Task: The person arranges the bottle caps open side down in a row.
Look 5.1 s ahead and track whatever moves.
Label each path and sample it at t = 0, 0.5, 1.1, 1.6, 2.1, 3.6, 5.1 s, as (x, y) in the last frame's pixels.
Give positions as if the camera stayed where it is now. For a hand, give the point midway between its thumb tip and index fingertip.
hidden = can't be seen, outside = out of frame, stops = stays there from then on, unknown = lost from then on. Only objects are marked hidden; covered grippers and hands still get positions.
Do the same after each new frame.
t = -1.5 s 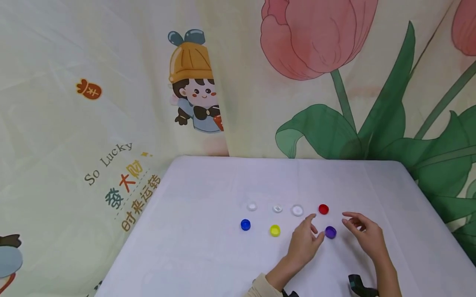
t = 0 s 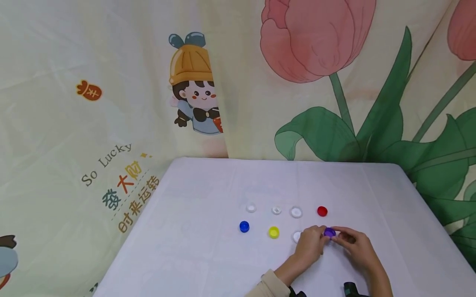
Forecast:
purple bottle cap: (329, 233) (321, 219) (303, 213) (303, 215) (303, 215) (303, 217) (325, 217)
left hand: (314, 231) (306, 217) (288, 213) (286, 211) (286, 215) (289, 216) (308, 217)
right hand: (317, 229) (310, 217) (292, 212) (292, 212) (292, 213) (292, 217) (315, 219)

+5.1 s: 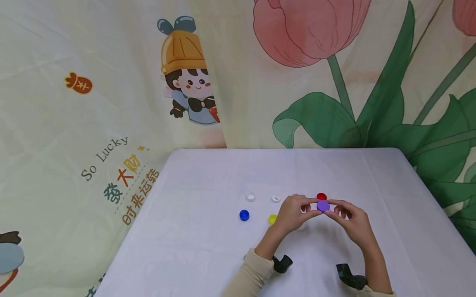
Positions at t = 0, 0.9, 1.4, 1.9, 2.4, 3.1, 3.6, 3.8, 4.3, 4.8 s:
purple bottle cap: (323, 205) (326, 220) stops
large white bottle cap: (298, 225) (298, 225) (298, 225) (298, 225) (298, 225) (297, 224) (299, 216) (300, 211) stops
left hand: (306, 206) (310, 218) (309, 220) (300, 210) (284, 210) (281, 220) (283, 212) (285, 208) (284, 206) (281, 203)
right hand: (314, 207) (314, 217) (314, 220) (311, 215) (293, 215) (287, 221) (288, 213) (289, 209) stops

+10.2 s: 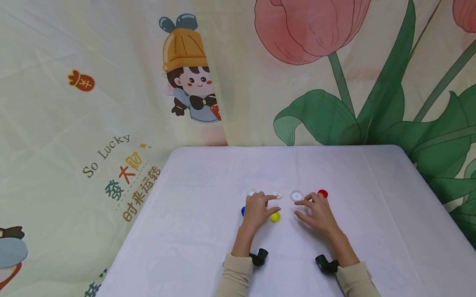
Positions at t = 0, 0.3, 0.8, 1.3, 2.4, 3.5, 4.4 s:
yellow bottle cap: (275, 217) (275, 217) (276, 215) (281, 205) (288, 202) stops
left hand: (266, 202) (262, 210) (263, 213) (269, 204) (271, 197) (272, 198) (275, 202)
right hand: (282, 207) (270, 210) (266, 214) (271, 205) (278, 201) stops

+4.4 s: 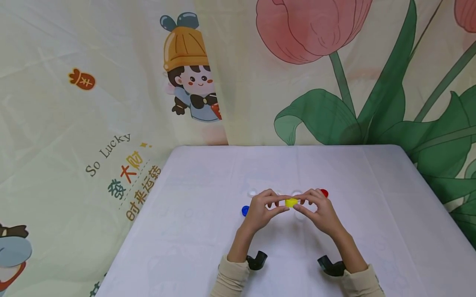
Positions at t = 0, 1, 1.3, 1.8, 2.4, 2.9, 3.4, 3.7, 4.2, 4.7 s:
yellow bottle cap: (291, 202) (285, 198) (278, 200) (277, 210) stops
blue bottle cap: (245, 211) (245, 211) (245, 211) (245, 211) (245, 211) (245, 211) (245, 211) (246, 210) (252, 208) (259, 199)
left hand: (276, 201) (269, 198) (263, 200) (262, 209) (262, 211) (248, 201) (234, 206) (234, 208) (240, 206) (246, 199)
right hand: (280, 201) (273, 197) (267, 200) (266, 209) (267, 211) (254, 205) (241, 208) (239, 210) (242, 208) (250, 200)

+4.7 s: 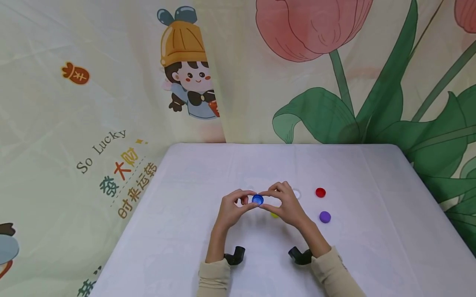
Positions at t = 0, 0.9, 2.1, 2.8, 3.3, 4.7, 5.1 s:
blue bottle cap: (257, 200) (271, 200) (272, 199) (274, 202) (274, 200) (251, 200) (249, 208)
left hand: (244, 199) (255, 195) (257, 198) (260, 201) (259, 200) (237, 199) (235, 206)
right hand: (247, 200) (260, 201) (263, 199) (264, 201) (264, 200) (241, 200) (240, 207)

